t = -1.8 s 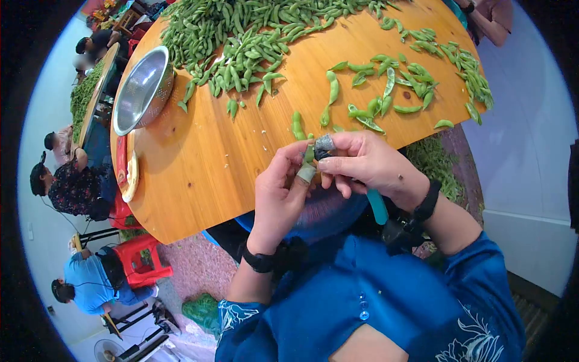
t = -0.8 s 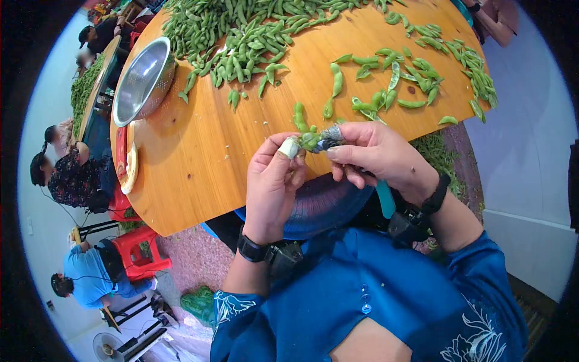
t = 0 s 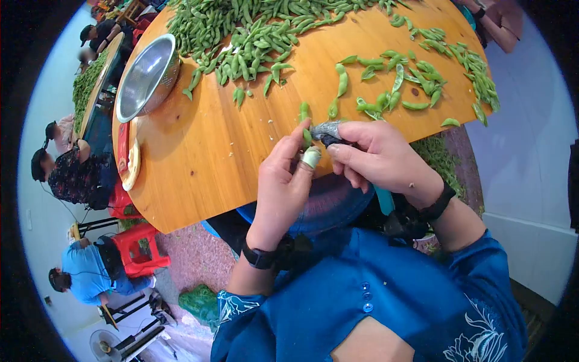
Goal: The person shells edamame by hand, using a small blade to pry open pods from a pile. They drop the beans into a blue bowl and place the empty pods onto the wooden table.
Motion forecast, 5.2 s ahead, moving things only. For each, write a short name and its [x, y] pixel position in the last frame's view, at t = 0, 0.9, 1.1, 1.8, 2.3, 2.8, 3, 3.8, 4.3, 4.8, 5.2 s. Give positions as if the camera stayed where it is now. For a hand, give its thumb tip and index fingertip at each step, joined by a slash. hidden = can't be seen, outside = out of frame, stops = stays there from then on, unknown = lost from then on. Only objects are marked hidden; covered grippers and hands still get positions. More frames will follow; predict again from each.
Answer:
small knife with teal handle: [373, 181] [374, 177] [375, 177] [368, 178] [366, 177] [369, 184] [359, 167] [351, 177] [356, 173] [327, 137] [328, 139]
green edamame pod: [308, 138] [314, 143] [312, 146] [306, 140] [304, 144] [308, 144] [298, 135] [274, 133] [304, 136] [298, 136] [296, 143]
left hand: [310, 154]/[307, 127] [318, 157]/[319, 125] [312, 157]/[315, 127] [300, 148]/[311, 116] [297, 150]/[310, 118] [300, 147]/[313, 121] [286, 144]/[300, 117] [264, 139]/[282, 121] [291, 138]/[295, 137] [282, 134]/[301, 127] [285, 141]/[308, 137]
right hand: [333, 150]/[331, 161] [333, 149]/[329, 156] [331, 152]/[327, 158] [324, 150]/[318, 155] [324, 149]/[321, 150] [326, 155]/[326, 161] [318, 138]/[314, 146] [315, 143]/[305, 146] [310, 133]/[320, 143] [310, 141]/[309, 137] [311, 148]/[312, 148]

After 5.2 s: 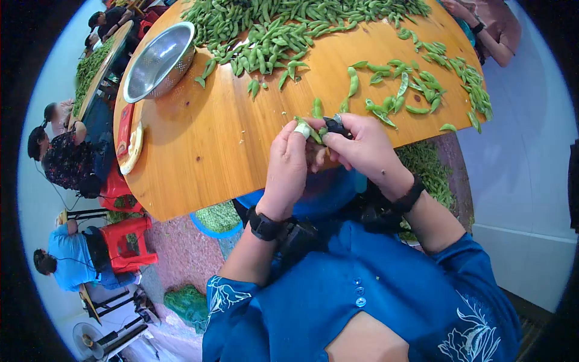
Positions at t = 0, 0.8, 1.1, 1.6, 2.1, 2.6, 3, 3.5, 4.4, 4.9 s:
small knife with teal handle: [342, 131] [339, 130] [340, 131] [337, 134] [335, 130] [347, 130] [344, 125] [344, 126] [349, 123] [354, 136]
green edamame pod: [312, 132] [320, 122] [321, 122] [320, 123] [320, 122] [326, 140] [323, 137] [318, 134] [321, 130] [330, 134]
left hand: [302, 129]/[323, 128] [315, 131]/[328, 127] [320, 132]/[332, 128] [318, 131]/[332, 124] [319, 130]/[331, 126] [318, 138]/[334, 130] [310, 135]/[329, 124] [313, 144]/[328, 120] [310, 142]/[314, 115] [321, 147]/[320, 134]
right hand: [326, 138]/[325, 139] [328, 135]/[332, 137] [330, 137]/[332, 134] [325, 142]/[329, 132] [327, 136]/[330, 127] [334, 141]/[336, 145] [330, 135]/[332, 140] [331, 129]/[340, 132] [331, 131]/[341, 132] [335, 142]/[345, 142]

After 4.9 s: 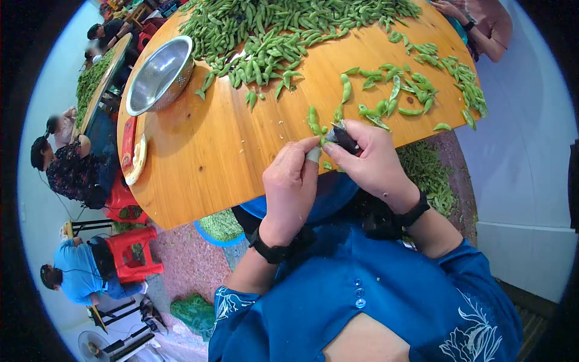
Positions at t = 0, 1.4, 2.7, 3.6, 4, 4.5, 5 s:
small knife with teal handle: [346, 141] [417, 107] [377, 118] [409, 176] [396, 185] [381, 148] [370, 164]
green edamame pod: [323, 140] [359, 132] hidden hidden hidden hidden hidden
green edamame pod: [314, 120] [314, 120] [314, 120] [327, 105] [322, 102] [313, 99] [316, 122]
left hand: [316, 153]/[314, 141] [306, 154]/[299, 152] [293, 159]/[300, 146] [327, 118]/[324, 109] [303, 79]/[306, 64] [308, 110]/[311, 99] [312, 136]/[315, 112]
right hand: [329, 148]/[338, 147] [411, 107]/[417, 106] [377, 122]/[376, 114] [405, 180]/[410, 174] [394, 193]/[393, 179] [354, 115]/[345, 121] [334, 131]/[331, 141]

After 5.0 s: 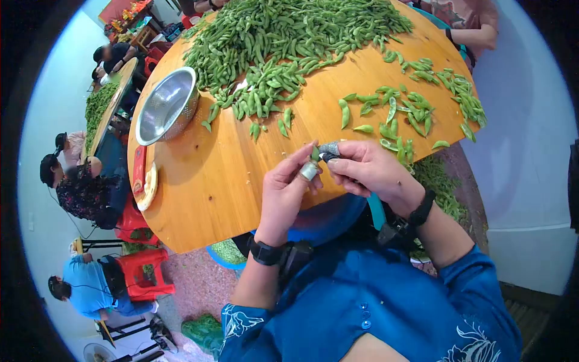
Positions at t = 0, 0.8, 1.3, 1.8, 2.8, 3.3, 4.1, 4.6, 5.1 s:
small knife with teal handle: [367, 192] [371, 187] [367, 189] [364, 198] [379, 139] [383, 165] [361, 189] [344, 161] [377, 173]
green edamame pod: [315, 154] [301, 155] [316, 155] [318, 162] [356, 130] [354, 130] [350, 130] [350, 130] hidden
green edamame pod: [288, 118] [288, 118] [288, 118] [288, 118] [288, 118] [291, 115] [318, 154] [310, 154] [335, 136]
left hand: [312, 168]/[314, 144] [303, 161]/[303, 160] [314, 169]/[314, 147] [315, 174]/[313, 152] [293, 150]/[288, 143] [286, 121]/[281, 117] [316, 166]/[319, 139] [300, 157]/[316, 148] [289, 173]/[298, 169]
right hand: [331, 163]/[329, 171] [342, 161]/[334, 165] [331, 167]/[334, 180] [325, 170]/[321, 176] [372, 139]/[372, 138] [352, 136]/[346, 140] [328, 160]/[328, 169] [327, 159]/[318, 155] [351, 141]/[341, 136]

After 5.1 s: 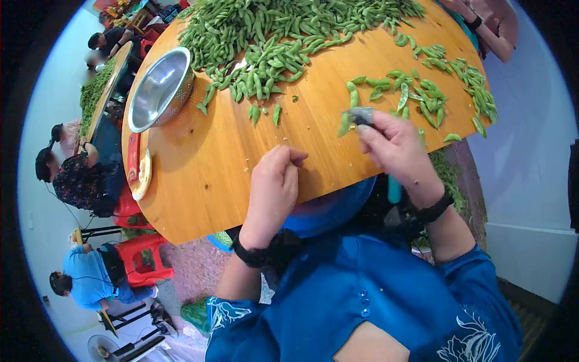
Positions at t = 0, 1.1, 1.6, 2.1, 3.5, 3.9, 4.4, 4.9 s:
small knife with teal handle: [388, 167] [376, 187] [371, 193] [365, 196] [349, 146] [342, 159] [383, 131] [368, 178]
green edamame pod: [345, 124] [367, 126] [367, 126] [367, 126] hidden hidden hidden hidden
green edamame pod: [277, 114] [329, 146] [321, 156] [319, 157] [324, 147] [320, 167] [358, 128] [358, 128]
green edamame pod: [254, 114] [254, 114] [254, 114] [254, 114] [254, 114] [254, 114] [257, 110] [311, 138]
left hand: [292, 163]/[301, 158] [320, 155]/[324, 137] [317, 161]/[321, 145] [314, 160]/[314, 147] [302, 158]/[304, 149] [313, 174]/[315, 169] [254, 117]/[247, 115] [311, 146]/[312, 133]
right hand: [361, 131]/[350, 123] [340, 154]/[341, 167] [336, 162]/[324, 166] [332, 161]/[320, 165] [334, 154]/[345, 157] [328, 171]/[336, 169] [379, 131]/[373, 119] [329, 144]/[324, 156]

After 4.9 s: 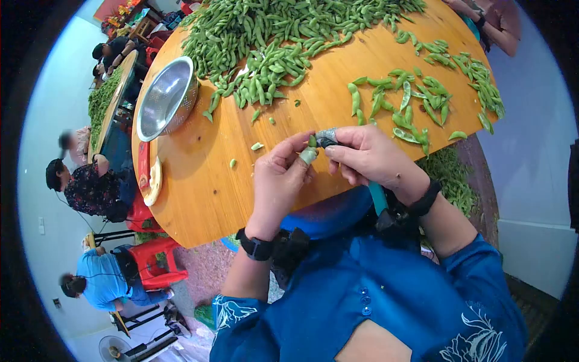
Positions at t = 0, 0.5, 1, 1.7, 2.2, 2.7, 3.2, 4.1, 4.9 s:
small knife with teal handle: [369, 181] [366, 194] [360, 189] [355, 161] [423, 147] stops
green edamame pod: [312, 142] [316, 155] [312, 149] [327, 154] [377, 103] hidden hidden hidden hidden
shelled edamame beans: [257, 147] [257, 147] [257, 147] [257, 147] [257, 147] [294, 161] hidden hidden hidden
left hand: [313, 151]/[313, 138] [316, 164]/[314, 142] [307, 153]/[316, 138] [322, 166]/[326, 145] [236, 173]/[225, 158] [287, 140]/[291, 120] [327, 223]/[341, 206] [348, 256]/[352, 244] [348, 260]/[349, 249]
right hand: [329, 149]/[325, 160] [326, 165]/[320, 169] [326, 158]/[317, 162] [340, 161]/[329, 147] [399, 112]/[391, 103] [402, 107]/[395, 102] [401, 108]/[396, 106] stops

